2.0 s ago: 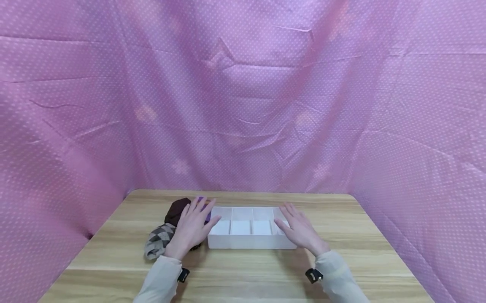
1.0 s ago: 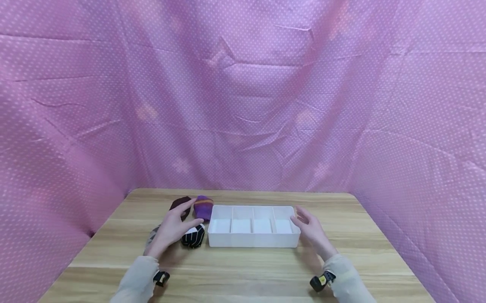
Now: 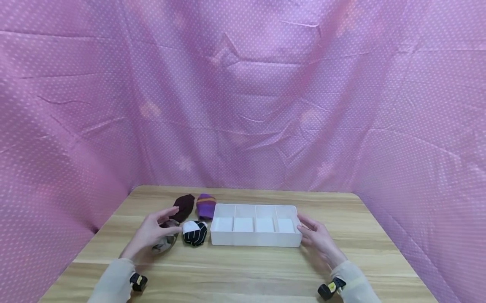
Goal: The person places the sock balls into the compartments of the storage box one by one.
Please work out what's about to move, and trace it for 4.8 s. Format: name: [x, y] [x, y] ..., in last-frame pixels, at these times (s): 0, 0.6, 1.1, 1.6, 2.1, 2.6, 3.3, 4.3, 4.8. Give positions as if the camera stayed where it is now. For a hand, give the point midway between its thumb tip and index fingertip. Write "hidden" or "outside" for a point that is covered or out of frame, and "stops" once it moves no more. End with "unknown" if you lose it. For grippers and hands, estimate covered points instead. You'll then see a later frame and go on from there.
gray argyle sock ball: [164, 239] [164, 239] [164, 239] [164, 239] [163, 239] [163, 237] [171, 223] [197, 214] [214, 210]
left hand: [177, 217] [167, 224] [163, 228] [165, 228] [167, 229] [163, 226] [170, 212] [197, 203] [213, 201]

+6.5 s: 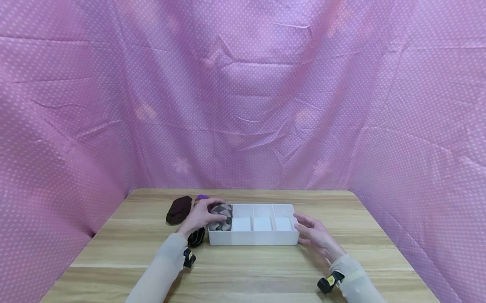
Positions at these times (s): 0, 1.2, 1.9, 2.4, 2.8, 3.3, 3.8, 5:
black and white striped sock ball: [195, 237] [195, 237] [195, 237] [195, 237] [192, 234] [194, 235] [195, 235] [190, 225]
left hand: [223, 210] [216, 210] [199, 221] [196, 230] [194, 232] [196, 231] [197, 234] [193, 221]

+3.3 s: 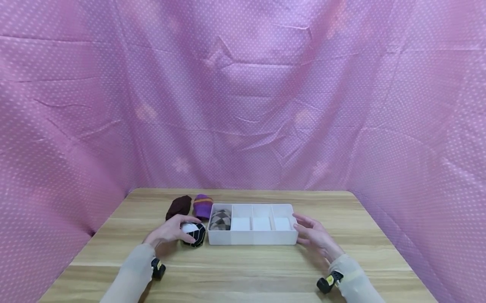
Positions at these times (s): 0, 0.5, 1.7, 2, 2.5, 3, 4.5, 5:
black and white striped sock ball: [193, 234] [194, 235] [189, 224] [192, 217] [201, 212] [213, 208] [241, 214] [242, 217]
left hand: [195, 231] [197, 233] [192, 221] [195, 213] [203, 207] [215, 204] [243, 211] [245, 214]

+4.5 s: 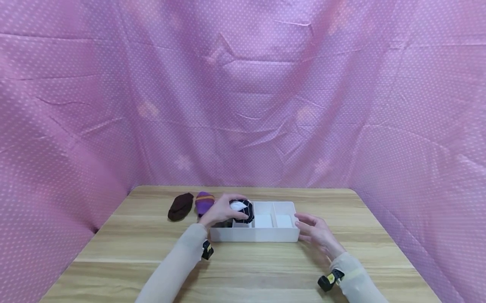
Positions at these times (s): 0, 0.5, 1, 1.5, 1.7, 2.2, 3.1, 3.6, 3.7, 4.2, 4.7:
left hand: [244, 208] [246, 210] [246, 211] [243, 210] [243, 209] [235, 206] [213, 193] [210, 193] [209, 193] [209, 195] [209, 199]

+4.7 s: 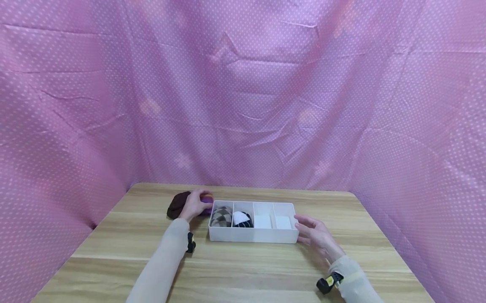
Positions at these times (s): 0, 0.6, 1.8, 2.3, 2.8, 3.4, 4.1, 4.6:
purple sock ball with orange stripe: [206, 204] [203, 207] [204, 200] [215, 197] [226, 197] [233, 198] [242, 203] [246, 205]
left hand: [209, 198] [206, 201] [206, 192] [215, 189] [227, 191] [235, 192] [243, 197] [246, 199]

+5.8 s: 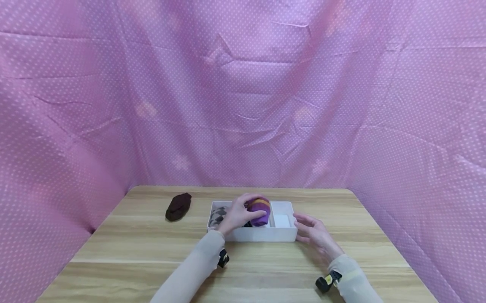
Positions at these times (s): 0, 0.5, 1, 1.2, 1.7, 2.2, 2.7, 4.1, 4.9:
left hand: [261, 204] [264, 206] [266, 205] [266, 205] [266, 205] [265, 209] [264, 207] [224, 205] [197, 197]

